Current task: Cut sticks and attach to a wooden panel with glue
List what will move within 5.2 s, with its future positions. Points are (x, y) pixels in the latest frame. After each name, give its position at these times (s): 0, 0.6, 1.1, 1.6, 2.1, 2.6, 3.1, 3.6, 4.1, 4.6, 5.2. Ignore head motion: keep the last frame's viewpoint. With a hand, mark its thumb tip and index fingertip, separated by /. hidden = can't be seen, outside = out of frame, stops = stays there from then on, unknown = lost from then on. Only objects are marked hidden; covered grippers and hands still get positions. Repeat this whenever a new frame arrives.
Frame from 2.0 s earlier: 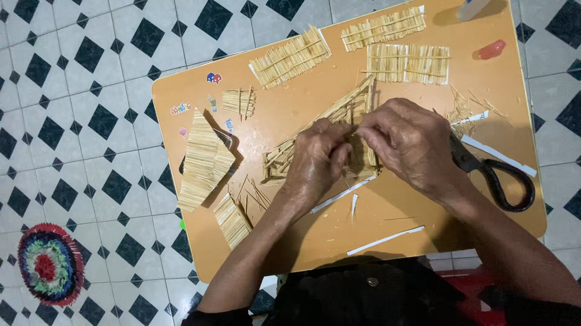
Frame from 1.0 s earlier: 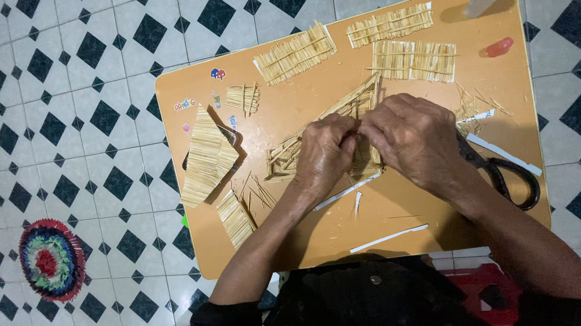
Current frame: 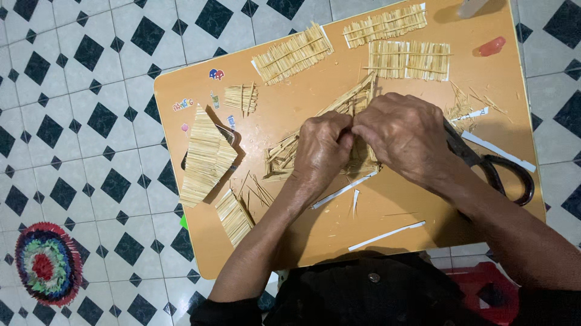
short thin bamboo stick: (351, 129) (355, 129) (353, 127) (354, 127) (357, 127) (355, 129) (402, 125) (457, 121) (519, 115) hidden hidden
left hand: (348, 137)/(353, 133) (352, 136)/(358, 128) (350, 135)/(356, 129) (350, 135)/(354, 132) (352, 134)/(355, 131) (351, 134)/(355, 130) (343, 142)/(348, 135) (268, 227)/(263, 226) (291, 238)/(301, 235) (388, 216)/(393, 212) (400, 159)/(412, 156)
right hand: (357, 123)/(362, 128) (361, 121)/(362, 127) (361, 121)/(362, 129) (360, 122)/(366, 129) (360, 117)/(368, 127) (362, 125)/(365, 130) (378, 118)/(379, 138) (485, 152)/(478, 153) (542, 119)/(534, 117) (478, 87)/(481, 92) (465, 81)/(469, 86)

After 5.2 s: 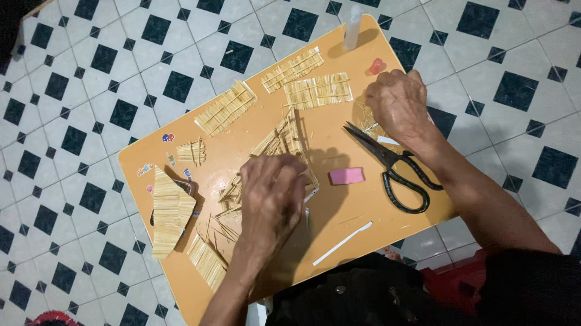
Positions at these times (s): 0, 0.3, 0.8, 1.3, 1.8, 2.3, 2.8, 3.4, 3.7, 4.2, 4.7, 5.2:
thin bamboo stick: hidden hidden (384, 99) (376, 111) (371, 175) (318, 258) (298, 272) (286, 239) (282, 239) (280, 240) (272, 241) (276, 236)
left hand: (301, 175)/(306, 171) (315, 164)/(320, 160) (360, 119)/(355, 106) (374, 115)/(375, 113) (371, 186)/(374, 190) (323, 257)/(324, 254) (307, 266)/(305, 260) (290, 241)/(294, 242) (291, 238)/(292, 238) (288, 241)/(290, 244) (280, 236)/(284, 239) (277, 233)/(282, 235)
right hand: (371, 96)/(375, 99) (366, 102)/(376, 98) (386, 91)/(384, 89) (376, 102)/(378, 78) (375, 172)/(376, 171) (316, 259)/(314, 263) (290, 274)/(285, 282) (294, 244)/(285, 244) (283, 251)/(276, 245) (286, 252)/(276, 245) (273, 260)/(270, 257) (273, 250)/(273, 245)

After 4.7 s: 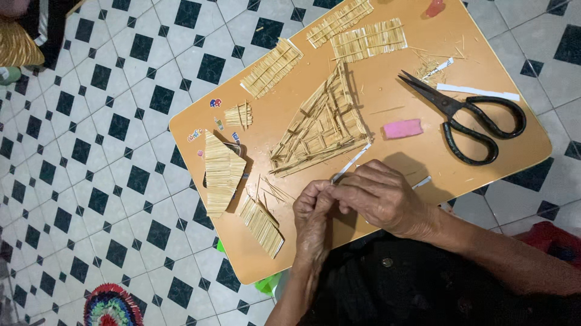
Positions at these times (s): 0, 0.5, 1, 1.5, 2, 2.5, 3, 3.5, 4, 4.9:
thin bamboo stick: (330, 185) (334, 179) (348, 187) (353, 181) (341, 185) (339, 179) (338, 177) (332, 176) (287, 160) (283, 169)
left hand: (334, 184)/(338, 188) (332, 179)/(337, 183) (352, 186)/(354, 184) (352, 186)/(356, 191) (337, 185)/(338, 190) (334, 180)/(335, 186) (333, 177)/(334, 184) (326, 176)/(328, 181) (282, 162)/(288, 165) (277, 171)/(285, 174)
right hand: (337, 195)/(333, 193) (335, 188)/(336, 183) (345, 187)/(342, 185) (355, 173)/(355, 172) (337, 104)/(341, 96) (340, 92)/(340, 100) (343, 98)/(343, 104) (342, 98)/(338, 102) (333, 94)/(339, 103) (339, 93)/(347, 109)

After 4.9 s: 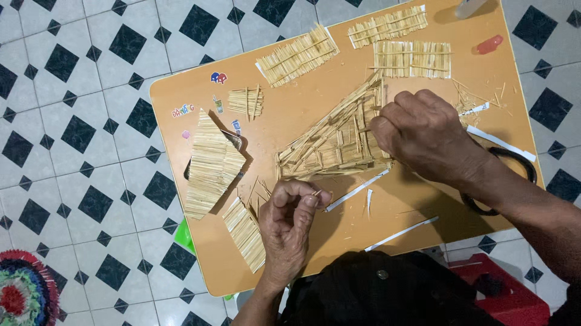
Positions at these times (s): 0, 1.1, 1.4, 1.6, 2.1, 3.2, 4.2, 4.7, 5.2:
thin bamboo stick: (317, 193) (367, 121) (368, 120) (368, 123) (368, 120) (367, 107) (371, 121) (371, 95) (365, 95)
left hand: (311, 195)/(316, 198) (361, 122)/(360, 126) (361, 122)/(359, 126) (361, 124)/(360, 129) (362, 123)/(361, 129) (359, 114)/(363, 120) (366, 120)/(367, 129) (359, 102)/(361, 103) (361, 98)/(357, 101)
right hand: (389, 114)/(393, 134) (375, 124)/(386, 131) (373, 124)/(387, 134) (375, 124)/(388, 136) (377, 122)/(390, 126) (374, 115)/(392, 120) (368, 112)/(379, 112) (379, 99)/(388, 95) (370, 89)/(376, 94)

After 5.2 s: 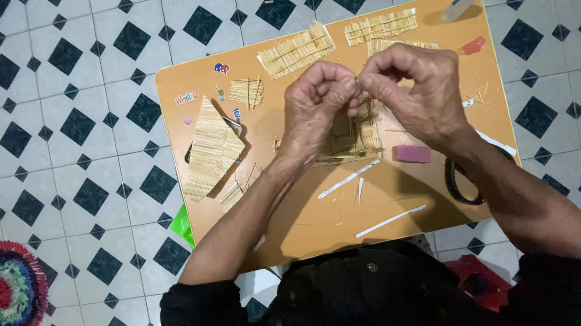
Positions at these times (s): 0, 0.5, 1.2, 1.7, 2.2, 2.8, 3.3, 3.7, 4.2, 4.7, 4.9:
thin bamboo stick: (357, 79) (338, 103) (355, 103) (358, 98) (359, 101) (358, 100) (357, 99) (359, 99) (360, 99) (368, 112) (363, 155)
left hand: (353, 81)/(349, 84) (333, 103)/(336, 109) (349, 103)/(350, 109) (351, 99)/(354, 106) (352, 102)/(355, 107) (352, 100)/(355, 105) (352, 97)/(355, 104) (354, 97)/(356, 102) (354, 99)/(356, 107) (362, 115)/(360, 123) (354, 145)/(350, 158)
right hand: (361, 74)/(366, 78) (368, 102)/(370, 103) (365, 105)/(364, 103) (364, 108)/(365, 108) (359, 113)/(368, 111) (366, 110)/(363, 113) (366, 108)/(368, 108) (369, 106)/(373, 109) (382, 91)/(379, 96) (413, 150)/(415, 148) (423, 164)/(419, 158)

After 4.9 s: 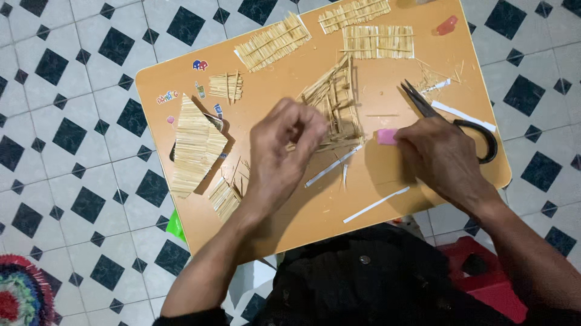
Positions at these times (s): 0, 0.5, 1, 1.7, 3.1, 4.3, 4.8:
black scissors: (434, 118) (434, 118) (449, 136) (460, 143) (401, 141) (399, 137) (398, 136)
thin bamboo stick: (337, 138) (338, 223) hidden hidden hidden hidden hidden
left hand: (322, 126)/(319, 139) (334, 223)/(326, 232) (331, 196)/(336, 193) (342, 121)/(344, 106) (324, 110)/(346, 106) (326, 109)/(344, 104) (326, 109)/(342, 103)
right hand: (403, 145)/(398, 140) (391, 166)/(386, 158) (456, 164)/(470, 139) (454, 176)/(450, 138) (420, 180)/(416, 140) (416, 170)/(413, 136) (413, 173)/(412, 135)

